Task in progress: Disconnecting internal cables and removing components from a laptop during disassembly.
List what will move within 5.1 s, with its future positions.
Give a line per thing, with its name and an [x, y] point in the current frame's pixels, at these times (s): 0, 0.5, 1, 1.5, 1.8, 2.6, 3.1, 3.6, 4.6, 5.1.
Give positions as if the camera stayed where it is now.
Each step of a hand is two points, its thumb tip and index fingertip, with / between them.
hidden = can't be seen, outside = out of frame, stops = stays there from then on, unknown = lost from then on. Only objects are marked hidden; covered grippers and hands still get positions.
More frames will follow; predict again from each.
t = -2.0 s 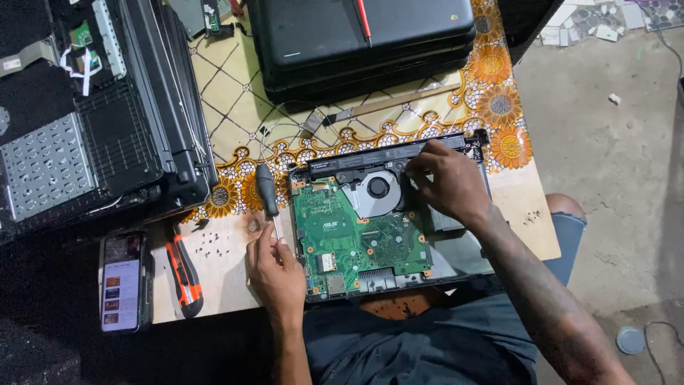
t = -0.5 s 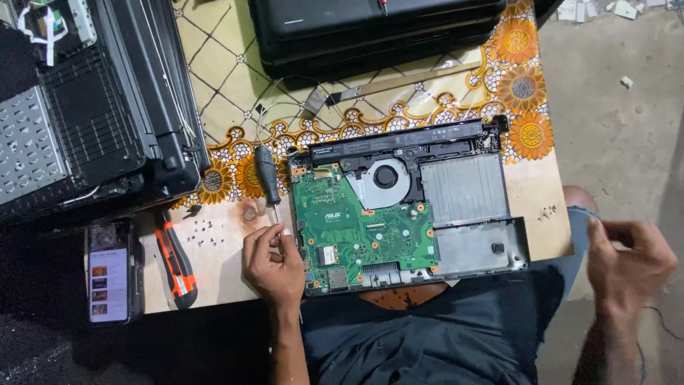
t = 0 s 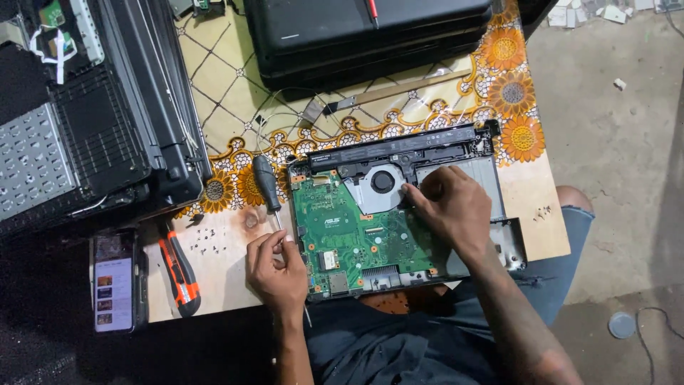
left hand: [284, 241]/[286, 232] [284, 240]/[288, 231] [283, 241]/[287, 232] [284, 242]/[285, 232] [283, 241]/[284, 232] [283, 242]/[285, 231] [281, 241]/[284, 230] [282, 236]/[286, 228] [301, 233]/[292, 225] [302, 232]/[291, 224]
right hand: [404, 187]/[425, 193] [404, 178]/[421, 188] [404, 176]/[420, 186] [354, 185]/[355, 187] [348, 184]/[348, 187] [345, 184]/[344, 179] [325, 183]/[325, 178] [329, 176]/[328, 172] [348, 161]/[343, 157] [483, 204]/[483, 195]

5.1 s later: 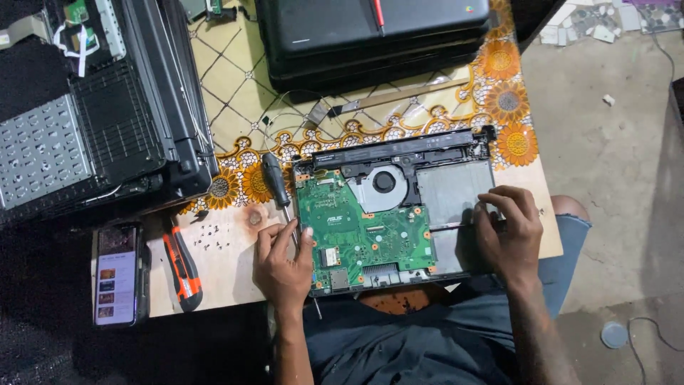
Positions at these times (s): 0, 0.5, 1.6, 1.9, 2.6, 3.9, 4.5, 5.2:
black plastic bracket: [408, 169] [408, 169] [408, 169] [408, 169] [411, 168] [336, 276] [296, 257] [318, 237]
long wooden-handled brush: [399, 95] [399, 95] [399, 95] [399, 95] [399, 95] [399, 95] [391, 103] [450, 199]
left hand: [306, 229]/[296, 221] [308, 231]/[296, 222] [307, 233]/[296, 224] [307, 232]/[296, 224] [307, 232]/[295, 225] [314, 273]/[315, 235] [295, 274]/[297, 261] [313, 257]/[318, 242]
right hand: [481, 205]/[481, 197] [475, 206]/[479, 196] [395, 196]/[423, 195] [402, 190]/[425, 197] [404, 185]/[425, 192] [362, 283]/[367, 285] [428, 97]/[424, 90] [521, 227]/[540, 209]

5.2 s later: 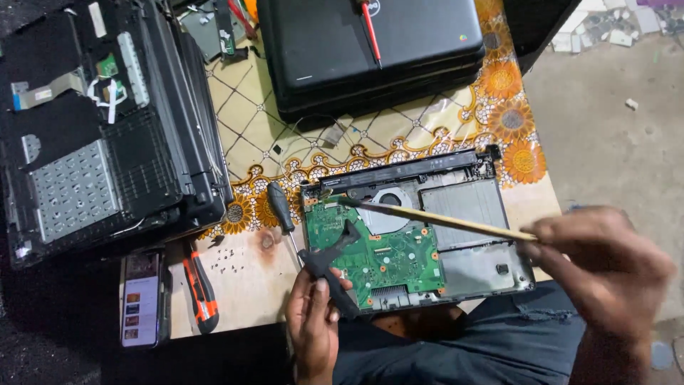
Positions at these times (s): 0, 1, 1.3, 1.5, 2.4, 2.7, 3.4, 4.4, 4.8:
black plastic bracket: [326, 262] [348, 280] [360, 287] [352, 284] [227, 318] [176, 333] [195, 325] [386, 353] [334, 299]
long wooden-handled brush: [454, 222] [479, 340] [455, 320] [468, 302] [553, 180] [465, 121] [439, 136] [433, 136] [433, 136]
orange and black utility knife: [200, 288] [200, 288] [200, 288] [200, 288] [200, 288] [200, 283] [197, 286] [404, 271] [418, 295]
left hand: [322, 281]/[328, 266] [338, 290]/[349, 271] [328, 289]/[362, 264] [330, 289]/[354, 262] [261, 318]/[246, 313] [211, 310]/[200, 339] [214, 314]/[195, 311] [414, 346]/[376, 316] [324, 309]/[343, 302]
right hand: [527, 250]/[545, 231] [556, 351]/[567, 344] [564, 363]/[523, 339] outside [522, 167]/[535, 169] [418, 143]/[395, 126] [392, 155]/[382, 140] [407, 286]/[395, 248] [430, 309]/[416, 259]

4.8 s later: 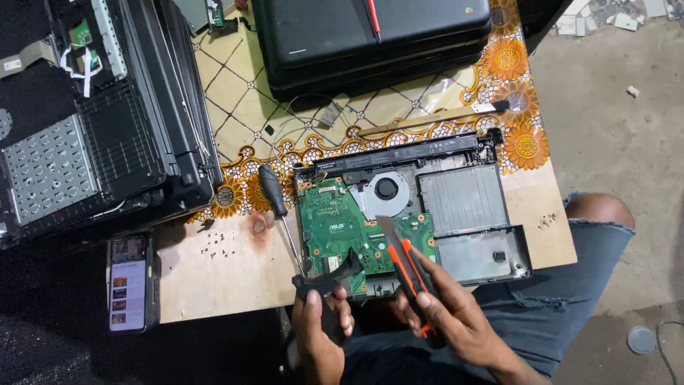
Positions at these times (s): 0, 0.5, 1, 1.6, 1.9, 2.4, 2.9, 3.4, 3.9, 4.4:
black plastic bracket: [326, 286] [338, 288] [337, 299] [335, 300] [336, 301] [336, 304] [348, 296] [356, 294] [365, 307] [364, 310]
orange and black utility knife: [411, 283] [410, 320] [397, 322] [392, 318] [392, 318] [392, 320] [400, 316] [391, 337] stops
left hand: [315, 296]/[335, 289] [333, 295]/[336, 277] [385, 301]/[331, 278] [377, 297]/[337, 295] [373, 296]/[337, 299] [372, 302]/[336, 302] [333, 299]/[342, 293] [354, 303]/[375, 293] [375, 339]/[359, 296] [374, 339]/[359, 299]
right hand: [423, 298]/[410, 247] [425, 334]/[408, 303] [413, 347]/[410, 302] [410, 344]/[405, 301] [408, 342]/[402, 300] [407, 344]/[399, 304] [417, 340]/[408, 321] [395, 357]/[380, 313] [397, 360]/[381, 320] [401, 362]/[384, 320]

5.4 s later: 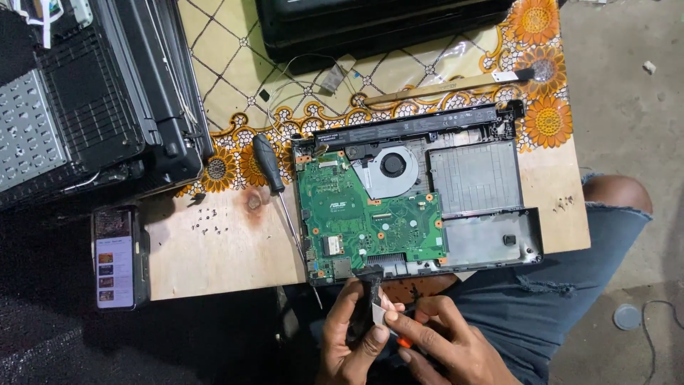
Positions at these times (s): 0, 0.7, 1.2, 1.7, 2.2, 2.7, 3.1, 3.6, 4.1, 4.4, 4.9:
orange and black utility knife: [405, 341] [411, 337] [413, 340] [417, 338] [421, 331] [420, 329] [421, 331] [421, 330] [422, 327] stops
left hand: [382, 321]/[386, 298] [386, 325]/[390, 304] [387, 325]/[387, 301] [389, 324]/[391, 307] [390, 326]/[379, 298] [387, 328]/[362, 295] [392, 323]/[389, 305] [393, 320]/[389, 306] [396, 316]/[390, 317] [398, 317]/[393, 308] [399, 315]/[386, 324]
right hand: [408, 349]/[389, 312] [411, 349]/[391, 314] [413, 351]/[392, 315] [415, 351]/[395, 315] [416, 346]/[396, 312] [417, 342]/[395, 311] [423, 343]/[398, 315] [417, 345]/[398, 313] [417, 342]/[397, 309] [420, 339]/[404, 308] [421, 340]/[404, 308]

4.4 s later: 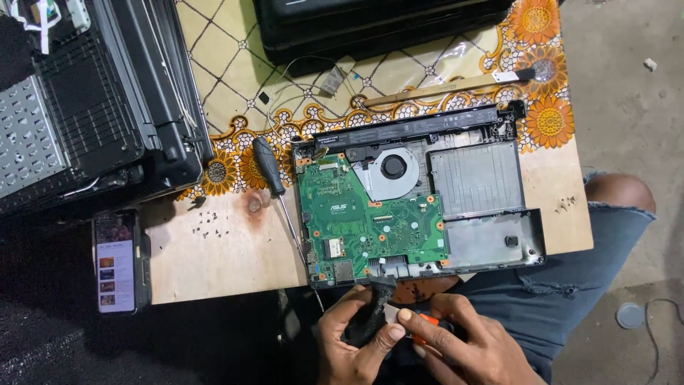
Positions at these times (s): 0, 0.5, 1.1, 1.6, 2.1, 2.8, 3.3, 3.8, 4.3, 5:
left hand: [400, 321]/[394, 311] [400, 318]/[387, 328] [399, 320]/[393, 314] [401, 320]/[393, 311] [400, 320]/[395, 318] [399, 323]/[395, 300] [401, 324]/[398, 307] [402, 325]/[397, 312] [402, 322]/[396, 308] [404, 325]/[398, 315]

